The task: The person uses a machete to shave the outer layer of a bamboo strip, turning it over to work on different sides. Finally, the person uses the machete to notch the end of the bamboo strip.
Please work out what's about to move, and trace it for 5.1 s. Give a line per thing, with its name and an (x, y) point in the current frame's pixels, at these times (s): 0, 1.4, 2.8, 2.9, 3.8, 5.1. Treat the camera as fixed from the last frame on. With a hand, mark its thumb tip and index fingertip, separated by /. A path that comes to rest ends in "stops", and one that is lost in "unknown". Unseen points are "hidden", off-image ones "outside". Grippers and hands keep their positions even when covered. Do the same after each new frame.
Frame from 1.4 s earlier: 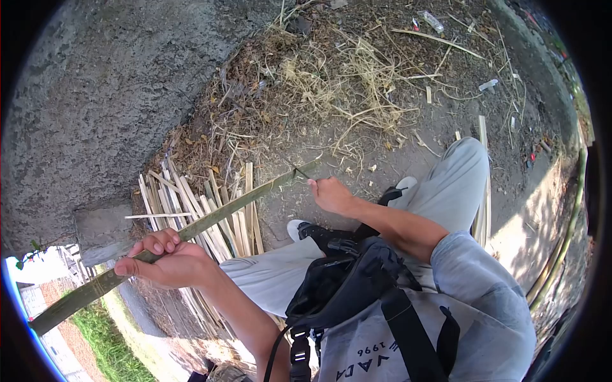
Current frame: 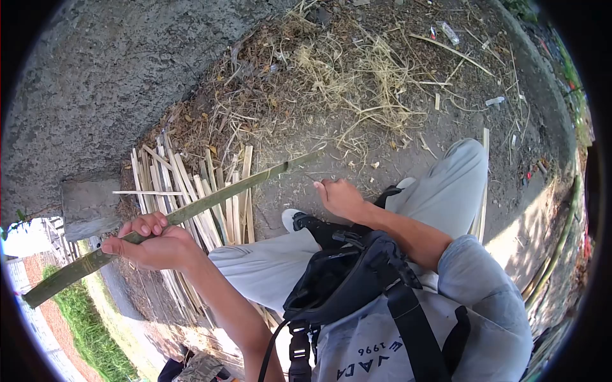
long split bamboo strip: (206, 202) (209, 217) (194, 160) (199, 154) (250, 170) (186, 180)
machete with wooden handle: (309, 178) (336, 163) (301, 142) (299, 153) (293, 149) (289, 158)
left hand: (101, 257)/(132, 230) (113, 276)/(138, 258) (140, 162)/(131, 164) (143, 155)/(138, 166) (176, 180)/(188, 171) (131, 154)/(136, 156)
right hand: (321, 182)/(330, 192) (349, 177)/(356, 184) (321, 160)/(327, 176) (316, 161)/(324, 178) (314, 164)/(315, 174) (317, 182)/(324, 195)

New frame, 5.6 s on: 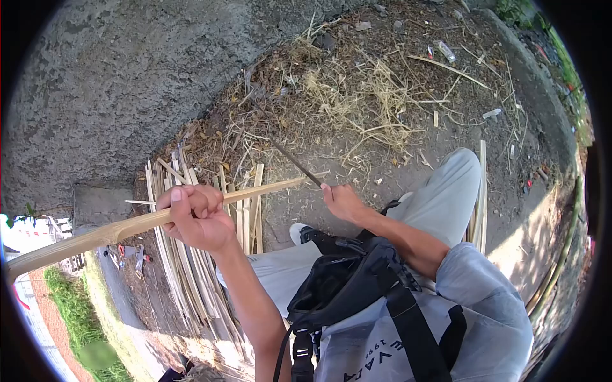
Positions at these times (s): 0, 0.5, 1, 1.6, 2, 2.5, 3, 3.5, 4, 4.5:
long split bamboo strip: (228, 198) (232, 194) (171, 203) (148, 226) (213, 210) (221, 207) (230, 205) (219, 206) (212, 205) (208, 205)
machete with wooden handle: (302, 169) (296, 166) (320, 173) (292, 179) (296, 178) (310, 175) (302, 174) (327, 180) (323, 182) (341, 190)
left hand: (172, 188)/(184, 193) (175, 180)/(191, 198) (179, 171)/(195, 189) (156, 198)/(172, 210) (159, 199)/(178, 218) (158, 200)/(178, 219) (174, 199)/(191, 218) (159, 197)/(177, 214) (158, 194)/(176, 204) (155, 191)/(171, 204)
right hand: (325, 186)/(331, 200) (316, 188)/(321, 202) (334, 190)/(340, 200) (316, 199)/(325, 212) (320, 197)/(327, 210) (324, 190)/(333, 202) (322, 200)/(331, 212) (335, 196)/(345, 202) (335, 202)/(342, 206) (350, 213)/(357, 217)

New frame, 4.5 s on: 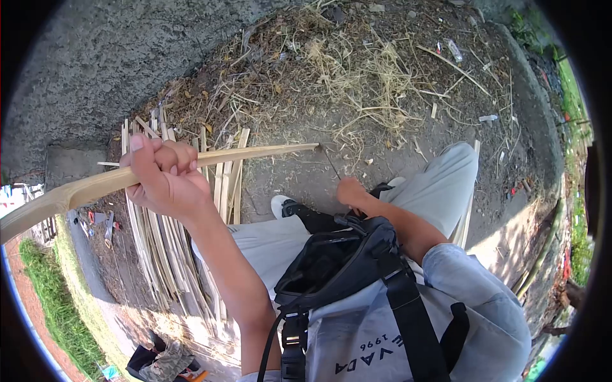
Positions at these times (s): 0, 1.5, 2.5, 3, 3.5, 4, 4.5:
long split bamboo strip: (205, 159) (106, 170) (107, 98) (47, 111) (107, 34) (227, 17) (258, 18)
machete with wooden handle: (333, 165) (476, 93) (452, 7) outside outside outside (378, 15)
left hand: (136, 135)/(155, 155) (111, 140)/(130, 146) (129, 107)/(136, 85) (43, 109)/(49, 89) (91, 40)/(105, 25) (165, 47)/(170, 41) (170, 59)/(183, 58)
right hand: (339, 190)/(346, 195) (452, 130)/(450, 149) (450, 67)/(463, 103) (381, 33)/(389, 47) (330, 12)/(331, 37) outside outside

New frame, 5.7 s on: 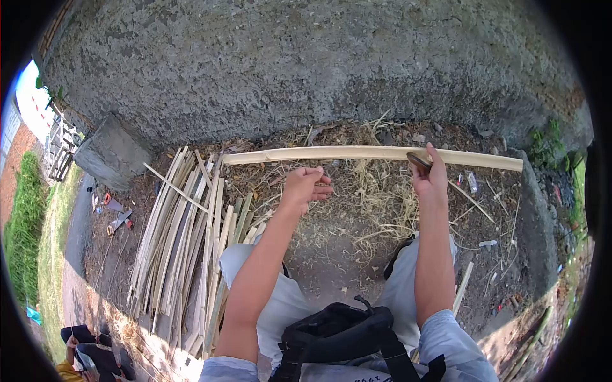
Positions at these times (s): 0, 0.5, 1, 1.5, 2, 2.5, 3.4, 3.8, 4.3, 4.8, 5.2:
long split bamboo strip: (373, 153) (420, 146) (360, 153) (311, 159) (316, 143) (304, 127) (309, 142) (327, 173) (330, 173) (313, 174) (312, 179)
machete with wooden handle: (419, 161) (444, 157) (387, 143) (366, 151) (348, 162) (327, 154) (329, 163) (331, 179) (329, 177) (331, 196) (334, 205)
left hand: (319, 168)/(322, 176) (322, 159)/(310, 172) (331, 153)/(328, 141) (314, 134)/(323, 137) (303, 119)/(320, 116) (287, 121)/(315, 129) (290, 132)/(313, 140) (283, 135)/(304, 142) (284, 136)/(305, 144) (263, 138)/(287, 145) (262, 142)/(288, 146)
right hand: (429, 145)/(427, 149) (403, 150)/(410, 151) (345, 177)/(367, 173) (338, 182)/(350, 187) (352, 185)/(353, 200) (345, 185)/(334, 197) (339, 198)/(332, 217) (338, 205)/(337, 224) (338, 210)/(338, 228) (334, 221)/(338, 233) (336, 228)/(338, 238)

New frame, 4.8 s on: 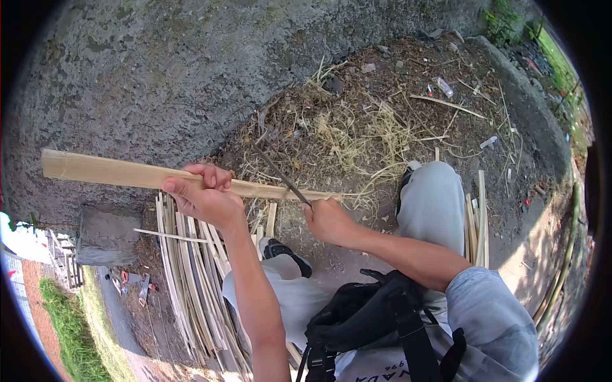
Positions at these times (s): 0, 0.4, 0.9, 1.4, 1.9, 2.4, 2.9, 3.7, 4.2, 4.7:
long split bamboo strip: (236, 188) (236, 196) (231, 199) (229, 198) (226, 198) (224, 201) (217, 200) (200, 238) (255, 230) (254, 222)
machete with wooden handle: (289, 183) (300, 188) (291, 192) (331, 204) (323, 196) (351, 210) (355, 213) (357, 180) (358, 198) (356, 209)
left hand: (161, 190)/(197, 173) (160, 196)/(197, 175) (158, 205)/(196, 182) (155, 206)/(193, 180) (152, 206)/(188, 181) (152, 210)/(187, 184) (147, 208)/(184, 183) (157, 204)/(152, 202) (211, 164)/(202, 152) (191, 107)/(204, 136)
right hand: (305, 208)/(316, 217) (313, 212)/(322, 219) (313, 217)/(323, 222) (332, 215)/(341, 222) (339, 216)/(346, 223) (360, 228)/(365, 230) (370, 231)/(373, 231) (371, 203)/(382, 205) (373, 226)/(382, 226) (368, 244)/(366, 232)

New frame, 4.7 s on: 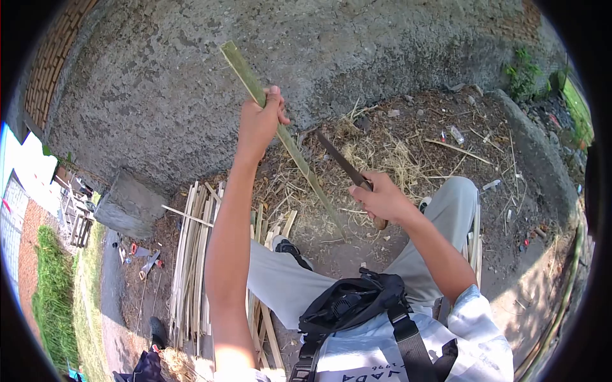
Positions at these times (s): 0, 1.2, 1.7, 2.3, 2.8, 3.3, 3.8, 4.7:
long split bamboo strip: (292, 149) (284, 162) (265, 182) (259, 170) (254, 166) (254, 186) (290, 134) (342, 106)
machete with wooden handle: (348, 168) (337, 214) (354, 217) (355, 199) (357, 156) (363, 143) (352, 124) (381, 121)
left hand: (282, 89)/(282, 104) (231, 113)/(235, 132) (194, 141)/(198, 157) (198, 136)/(203, 152) (197, 131)/(200, 148) (181, 153)/(184, 168) (252, 77)/(252, 88) (356, 56)/(348, 63)
right hand: (352, 190)/(354, 189) (340, 234)/(347, 239) (354, 232)/(361, 237) (358, 214)/(359, 222) (361, 183)/(366, 180) (357, 157)/(364, 163) (354, 139)/(352, 146) (373, 123)/(373, 128)

